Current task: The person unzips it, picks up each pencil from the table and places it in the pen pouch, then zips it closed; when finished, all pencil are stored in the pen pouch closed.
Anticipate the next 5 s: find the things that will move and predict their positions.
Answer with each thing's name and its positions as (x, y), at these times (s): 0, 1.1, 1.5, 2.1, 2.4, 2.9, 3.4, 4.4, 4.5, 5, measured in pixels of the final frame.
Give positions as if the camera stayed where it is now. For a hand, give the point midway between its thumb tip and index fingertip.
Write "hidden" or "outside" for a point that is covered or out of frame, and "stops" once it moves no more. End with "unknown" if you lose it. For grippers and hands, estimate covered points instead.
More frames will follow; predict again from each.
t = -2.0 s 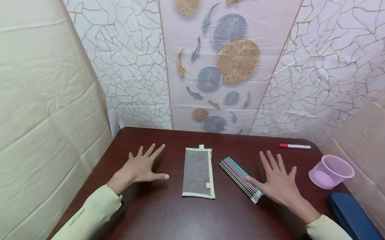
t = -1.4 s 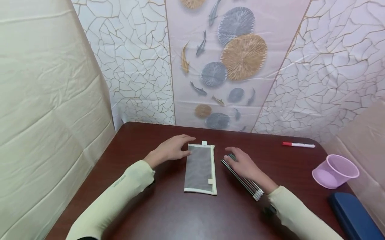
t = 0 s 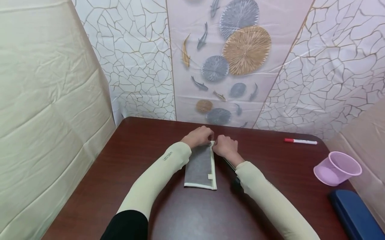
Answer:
mesh zipper pen pouch: (200, 166) (199, 164) (198, 161) (199, 159) (200, 160) (205, 162) (206, 168) (199, 175) stops
left hand: (214, 142) (214, 140) (210, 136) (211, 134) (213, 133) (213, 134) (214, 136) (213, 171) stops
right hand: (221, 148) (223, 148) (222, 160) (225, 178) (224, 176) (227, 161) (221, 164) (213, 170) stops

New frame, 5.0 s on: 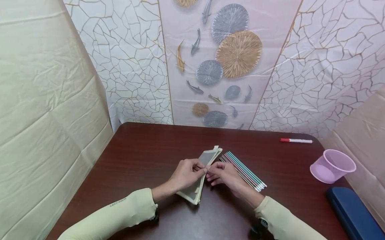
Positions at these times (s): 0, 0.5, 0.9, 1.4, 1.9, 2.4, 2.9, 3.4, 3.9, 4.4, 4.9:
mesh zipper pen pouch: (199, 176) (199, 177) (196, 174) (195, 173) (194, 178) (198, 176) (184, 178) (181, 182) (184, 183) stops
left hand: (211, 169) (208, 171) (196, 164) (183, 161) (189, 166) (191, 167) (186, 166) (191, 168) stops
right hand: (210, 169) (211, 170) (213, 171) (219, 173) (215, 171) (222, 161) (242, 156) (246, 160) stops

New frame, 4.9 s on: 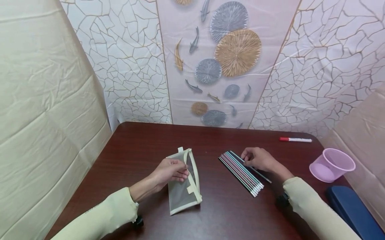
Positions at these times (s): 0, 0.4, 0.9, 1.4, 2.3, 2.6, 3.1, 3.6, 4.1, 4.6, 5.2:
teal striped pencil: (250, 166) (251, 164) (238, 157) (215, 157) (198, 174) hidden hidden hidden hidden hidden hidden
teal striped pencil: (244, 168) (244, 168) (244, 168) (244, 168) (244, 168) (244, 168) (244, 168) (244, 168) (244, 168) (245, 169) (252, 165)
right hand: (246, 160) (247, 158) (235, 150) (218, 147) (202, 164) (203, 162) (227, 153) (241, 153) (243, 159) (242, 160) (245, 158)

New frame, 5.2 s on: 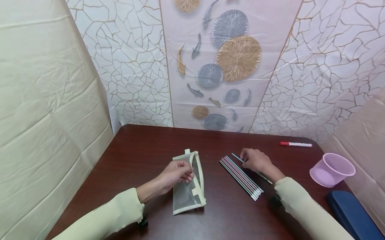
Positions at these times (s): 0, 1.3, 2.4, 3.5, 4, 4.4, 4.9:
mesh zipper pen pouch: (188, 184) (197, 184) (196, 181) (197, 183) (193, 181) stops
teal striped pencil: (252, 168) (215, 168) (211, 168) (203, 178) hidden hidden hidden
left hand: (197, 170) (205, 171) (205, 168) (204, 168) (200, 167) stops
right hand: (245, 161) (221, 159) (218, 160) (211, 163) (232, 153) (239, 155) (240, 162)

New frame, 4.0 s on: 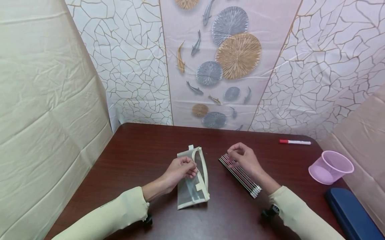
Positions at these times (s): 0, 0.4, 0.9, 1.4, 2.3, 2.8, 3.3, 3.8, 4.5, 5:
teal striped pencil: (244, 172) (244, 172) (244, 172) (247, 171) (249, 171) (242, 164) (223, 157) (208, 165) (205, 166) (205, 167)
right hand: (232, 151) (239, 153) (239, 161) (240, 161) (241, 161) (236, 152) (226, 142) (213, 155) stops

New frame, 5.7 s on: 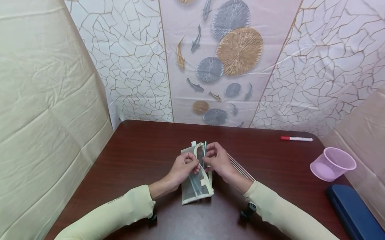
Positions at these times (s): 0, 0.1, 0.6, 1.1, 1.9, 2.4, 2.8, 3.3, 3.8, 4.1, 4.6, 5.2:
teal striped pencil: (203, 165) (204, 166) (202, 170) (202, 175) hidden hidden hidden hidden hidden hidden hidden hidden
pink striped pencil: (242, 167) (242, 167) (242, 167) (242, 167) (242, 167) (242, 167) (242, 167) (245, 167) (246, 167) (245, 162) (226, 148) (211, 157)
left hand: (201, 162) (201, 162) (203, 163) (205, 163) (199, 160) (198, 159) (198, 156) (198, 155) (198, 154) (198, 155) (198, 155) (201, 156)
right hand: (208, 154) (207, 154) (206, 157) (207, 161) (237, 152) (241, 158) (242, 161) (242, 161) (243, 161) (242, 155) (231, 141) (215, 154)

